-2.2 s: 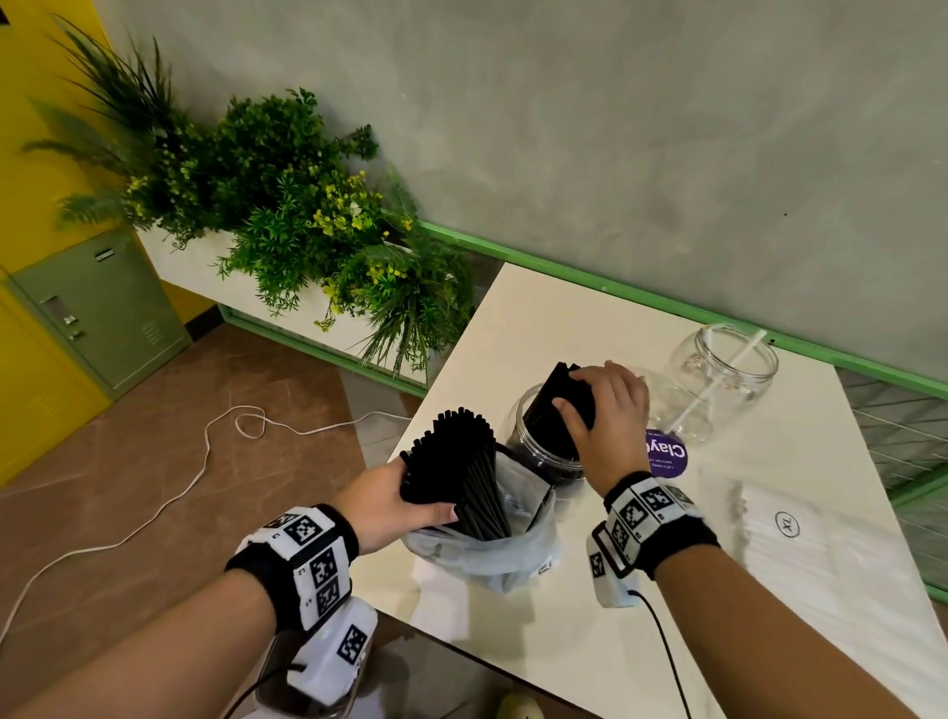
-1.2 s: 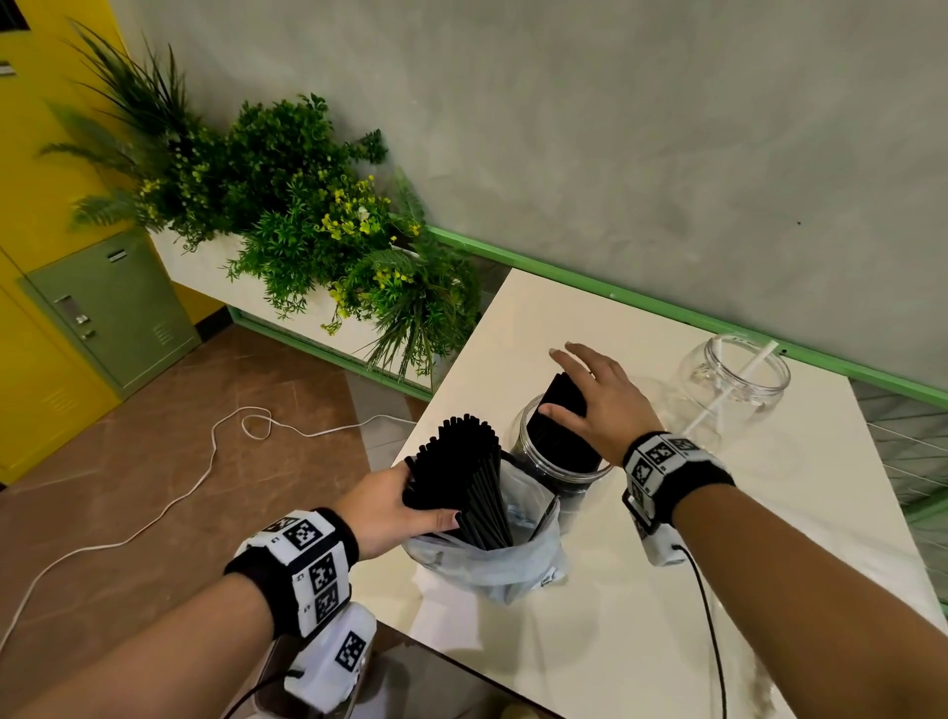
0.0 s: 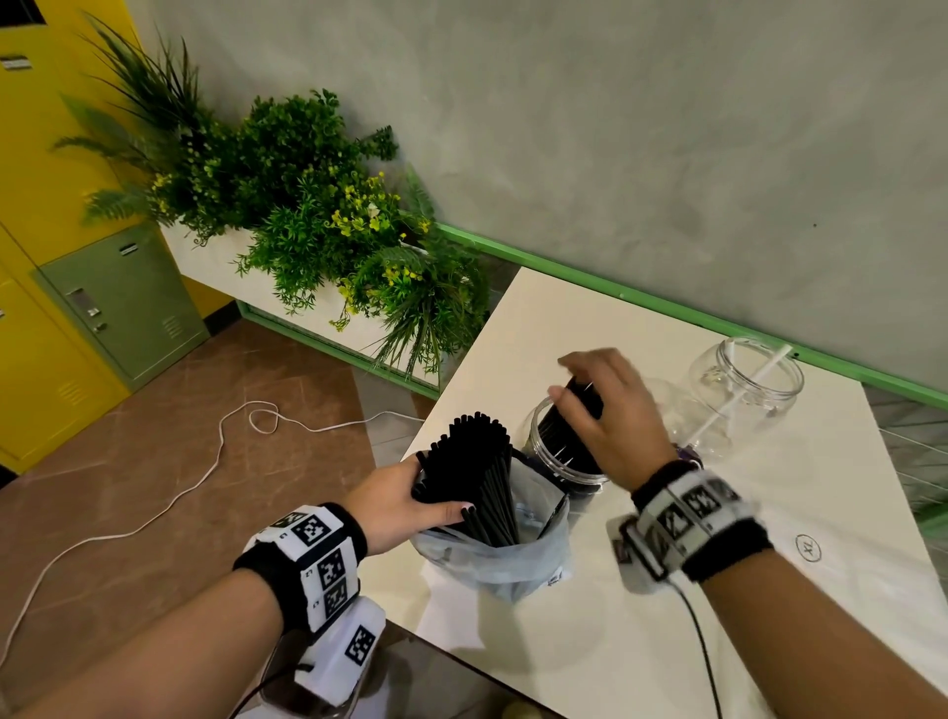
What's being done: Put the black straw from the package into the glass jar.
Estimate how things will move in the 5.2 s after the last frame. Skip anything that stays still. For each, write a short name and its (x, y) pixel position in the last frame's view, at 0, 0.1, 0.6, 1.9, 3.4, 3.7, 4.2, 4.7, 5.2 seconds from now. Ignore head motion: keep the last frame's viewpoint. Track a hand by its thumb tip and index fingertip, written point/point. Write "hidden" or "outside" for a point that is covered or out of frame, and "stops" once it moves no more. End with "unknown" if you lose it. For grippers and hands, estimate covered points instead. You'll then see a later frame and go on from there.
bunch of black straws: hidden hidden hidden (533, 487) (658, 385) (623, 403) (583, 413) (584, 419) hidden
left hand: (476, 503)/(453, 467) (482, 505)/(454, 462) (475, 554)/(466, 495) (481, 534)/(455, 479) (487, 532)/(459, 477) (487, 530)/(460, 477) stops
right hand: (553, 391)/(560, 361) (503, 479)/(523, 406) (473, 536)/(529, 445) (492, 490)/(520, 494) (693, 342)/(751, 301) (629, 373)/(674, 343) (572, 400)/(574, 369) (599, 418)/(575, 402) (580, 374)/(564, 371)

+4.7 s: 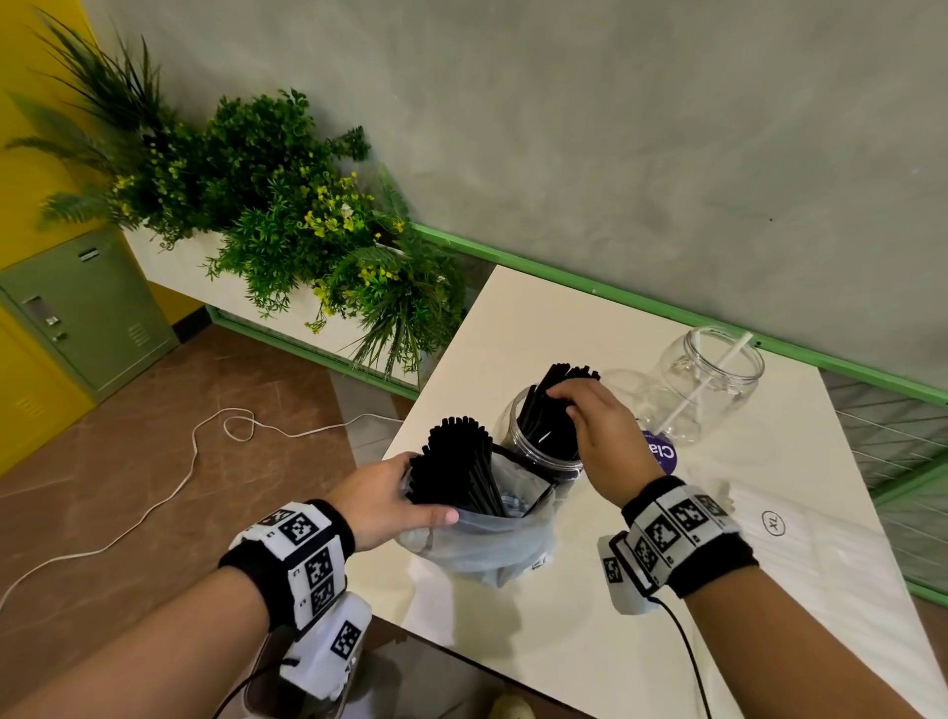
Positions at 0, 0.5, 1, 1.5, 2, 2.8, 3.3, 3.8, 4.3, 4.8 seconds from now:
left hand: (463, 512)/(441, 471) (463, 514)/(442, 471) (461, 514)/(437, 468) (465, 512)/(440, 465) (462, 510)/(437, 462) (456, 506)/(436, 461) (457, 500)/(434, 459) (454, 500)/(430, 461) stops
right hand: (574, 406)/(551, 391) (555, 364)/(539, 361) (567, 367)/(548, 349) (535, 403)/(532, 351) (556, 377)/(553, 373) (535, 399)/(550, 345) (531, 378)/(544, 357) (515, 387)/(520, 366) (546, 363)/(543, 362) (548, 399)/(551, 353)

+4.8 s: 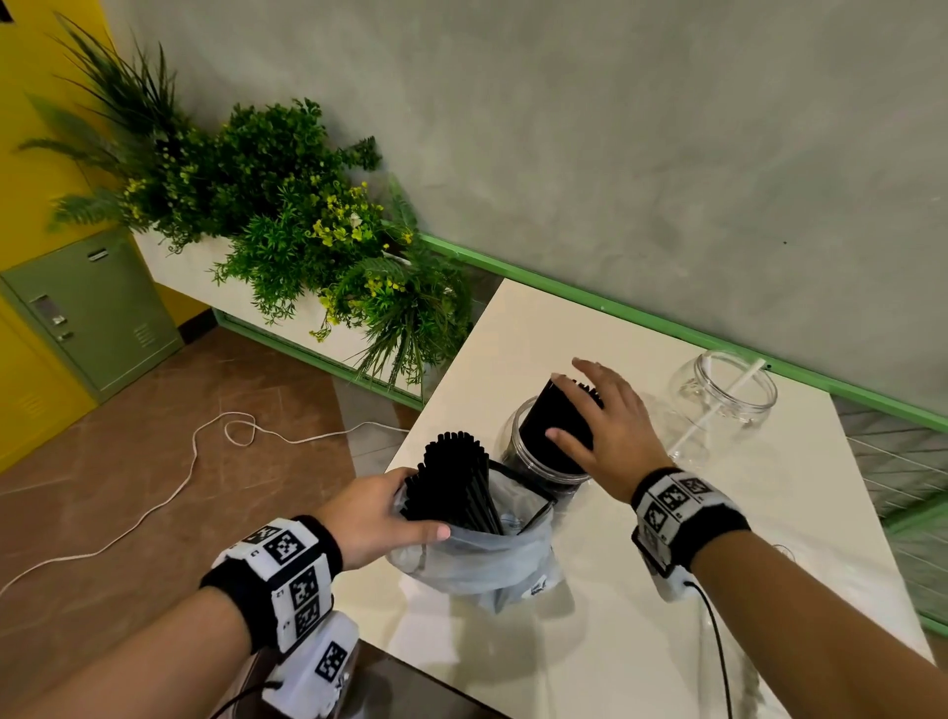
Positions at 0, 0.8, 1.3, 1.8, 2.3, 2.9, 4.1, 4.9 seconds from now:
right hand: (555, 426)/(558, 377) (547, 383)/(537, 375) (530, 478)/(531, 454) (583, 447)/(581, 426) (534, 449)/(531, 446) (600, 400)/(594, 379) (584, 418)/(588, 417) (587, 395)/(598, 358)

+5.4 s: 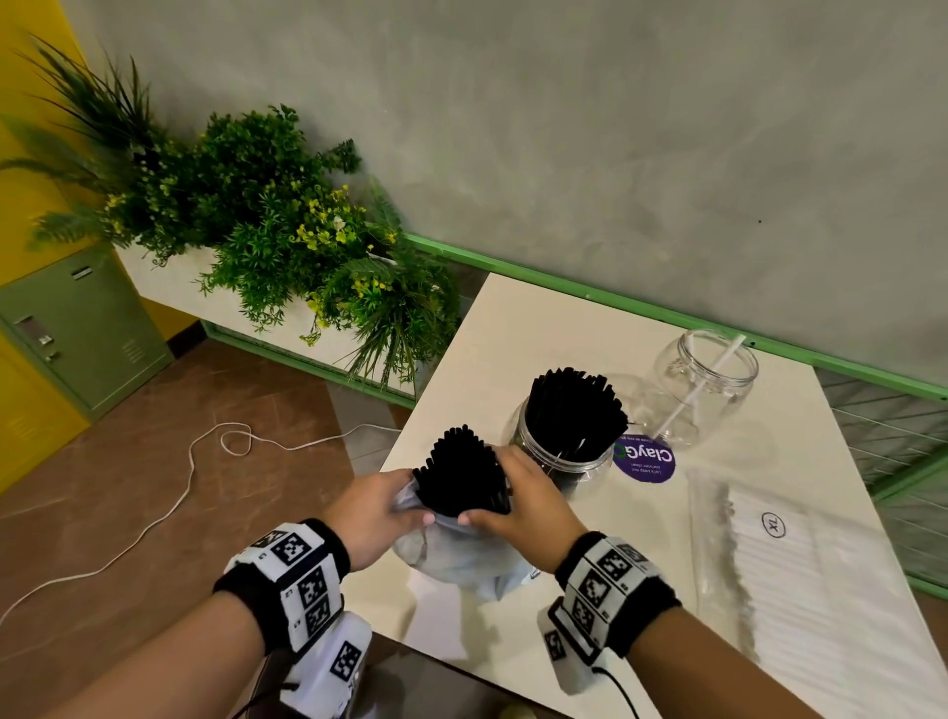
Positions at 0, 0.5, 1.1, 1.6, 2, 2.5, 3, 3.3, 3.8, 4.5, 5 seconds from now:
bunch of black straws: hidden (510, 487) (539, 450) (570, 406) (643, 353) (628, 386) (602, 383) (571, 392) (584, 409) hidden hidden
right hand: (457, 515)/(474, 446) (471, 506)/(506, 494) (530, 419)/(547, 382) (587, 343)/(614, 291) (689, 295)/(742, 247) (666, 344)/(705, 305) (624, 338)/(640, 300) (567, 377)/(569, 349) (581, 380)/(585, 352) (637, 372)/(628, 363) (633, 399)/(621, 394)

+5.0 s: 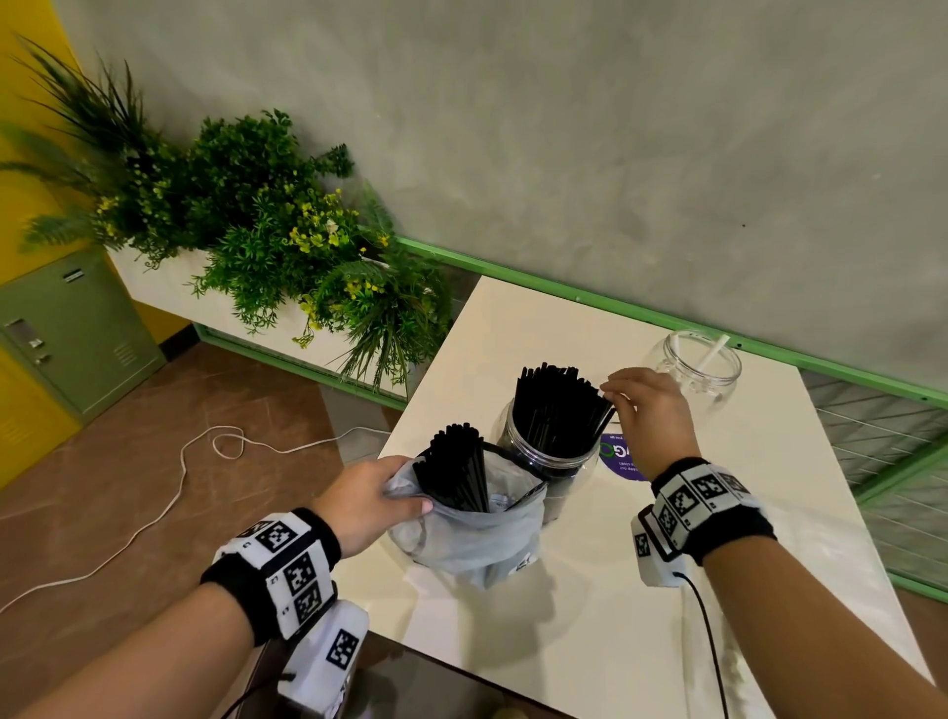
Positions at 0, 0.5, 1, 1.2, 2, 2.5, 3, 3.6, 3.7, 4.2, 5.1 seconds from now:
left hand: (430, 505)/(429, 487) (427, 505)/(426, 484) (424, 504)/(424, 483) (424, 502)/(422, 482) (421, 498)/(423, 479) (422, 495)/(422, 475) (422, 493)/(421, 473) (418, 495)/(422, 474) (416, 495)/(420, 474) (416, 492)/(420, 473) (412, 495)/(423, 467)
right hand: (617, 397)/(605, 391) (566, 406)/(562, 378) (576, 388)/(586, 389) (584, 398)/(585, 365) (525, 391)/(541, 347) (538, 374)/(547, 345) (533, 372)/(536, 351) (523, 396)/(533, 353) (519, 396)/(531, 372) (535, 380)/(541, 368) (527, 381)/(535, 377)

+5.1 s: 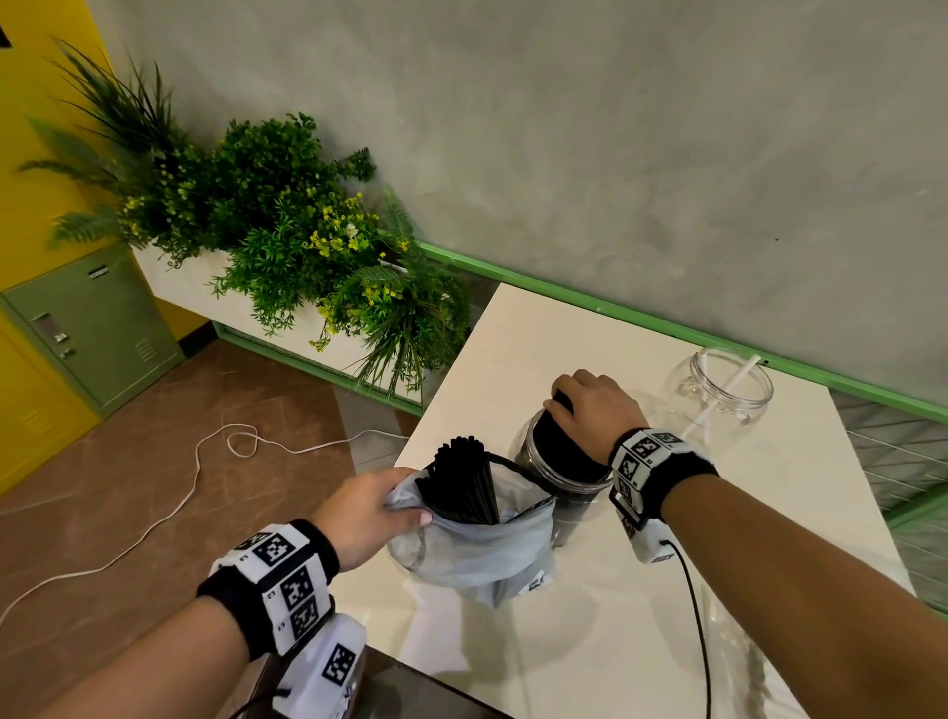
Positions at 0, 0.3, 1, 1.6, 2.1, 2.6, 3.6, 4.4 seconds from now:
plastic package of black straws: (472, 531) (472, 530) (466, 534) (467, 550) (474, 542) (477, 542) stops
bunch of black straws: hidden hidden hidden (497, 517) (545, 475) (604, 420) (599, 409) (575, 428)
left hand: (429, 517)/(441, 488) (425, 515)/(437, 490) (440, 556)/(439, 501) (448, 539)/(444, 518) (445, 516)/(432, 509) (450, 510)/(440, 498) stops
right hand: (549, 399)/(557, 395) (541, 400)/(545, 360) (491, 550)/(507, 513) (467, 547)/(489, 504) (530, 452)/(530, 455) (614, 384)/(704, 314) (579, 400)/(613, 373) (576, 418)/(580, 397)

